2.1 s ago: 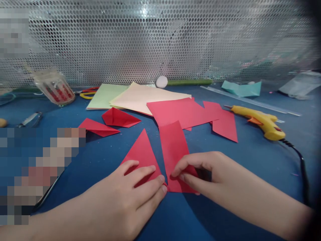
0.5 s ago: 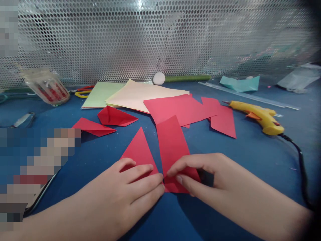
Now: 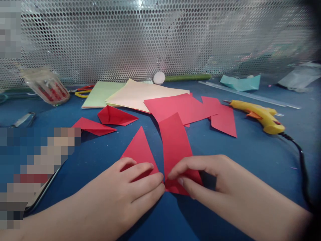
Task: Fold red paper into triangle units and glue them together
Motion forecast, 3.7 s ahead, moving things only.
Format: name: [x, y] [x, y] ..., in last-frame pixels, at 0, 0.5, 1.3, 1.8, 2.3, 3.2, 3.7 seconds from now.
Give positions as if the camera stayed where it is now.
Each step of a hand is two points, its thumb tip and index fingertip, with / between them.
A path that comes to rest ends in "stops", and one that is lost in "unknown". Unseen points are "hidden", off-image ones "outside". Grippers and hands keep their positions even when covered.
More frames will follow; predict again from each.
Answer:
red paper square being folded: [139, 157] [139, 157] [139, 157] [136, 175] [135, 172] [129, 158] [131, 150]
red paper strip: [176, 153] [178, 152] [179, 153] [175, 152] [168, 170] [164, 173] [158, 182]
left hand: [151, 197]/[164, 188] [151, 198]/[166, 187] [145, 188]/[163, 191] [150, 174]/[145, 163] [139, 167]/[150, 173] [143, 170]/[147, 171] [135, 168]/[141, 184]
right hand: [179, 176]/[167, 187] [183, 179]/[170, 192] [183, 172]/[166, 180] [172, 180]/[153, 182] [179, 216]/[164, 214] [185, 167]/[168, 171] [179, 177]/[168, 186]

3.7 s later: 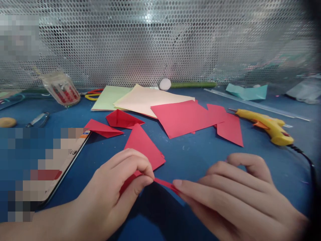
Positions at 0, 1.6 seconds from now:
red paper square being folded: [140, 153] [134, 161]
red paper strip: [167, 185] [171, 166]
left hand: [144, 170]/[150, 185] [148, 212]/[148, 231]
right hand: [188, 181]/[177, 189] [178, 208]/[167, 207]

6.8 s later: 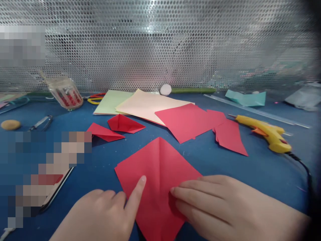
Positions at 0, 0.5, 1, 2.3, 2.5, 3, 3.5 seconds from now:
red paper square being folded: [158, 186] [167, 190] [169, 192] [164, 186] stops
left hand: [134, 227]/[145, 182] [146, 214]/[164, 205] unknown

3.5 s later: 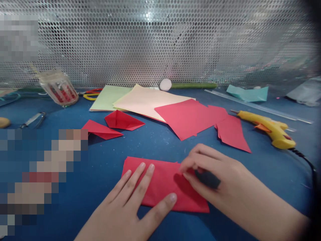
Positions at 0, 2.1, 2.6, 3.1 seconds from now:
red paper square being folded: [165, 184] [161, 184] [160, 184] [172, 171]
right hand: [189, 171]/[182, 181] [221, 218]/[227, 230] [179, 202]/[173, 142] unknown

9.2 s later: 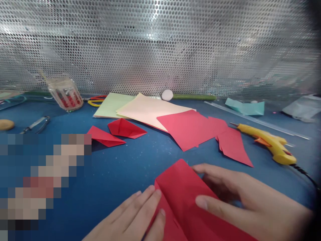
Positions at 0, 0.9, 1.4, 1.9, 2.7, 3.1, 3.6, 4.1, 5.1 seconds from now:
red paper square being folded: [183, 204] [169, 207] [171, 212] [173, 217] [176, 219] [178, 218] [178, 219] [176, 221] [175, 219]

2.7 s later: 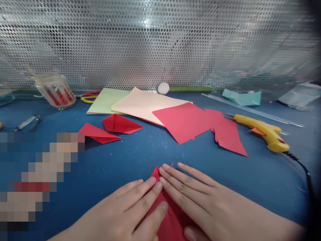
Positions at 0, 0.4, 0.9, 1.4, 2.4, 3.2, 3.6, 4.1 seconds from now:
red paper square being folded: [171, 211] [172, 210] [173, 211] [171, 213] [170, 211] [169, 214] [168, 216] [165, 215]
left hand: [154, 226]/[164, 207] [158, 221]/[166, 207] [159, 233]/[161, 200] [157, 224]/[167, 209] unknown
right hand: [170, 219]/[155, 186] [184, 209]/[169, 164] [214, 210]/[196, 172] [182, 188]/[162, 172] [178, 219]/[168, 183] [183, 188]/[163, 188] [186, 199]/[157, 182] [178, 197]/[153, 181]

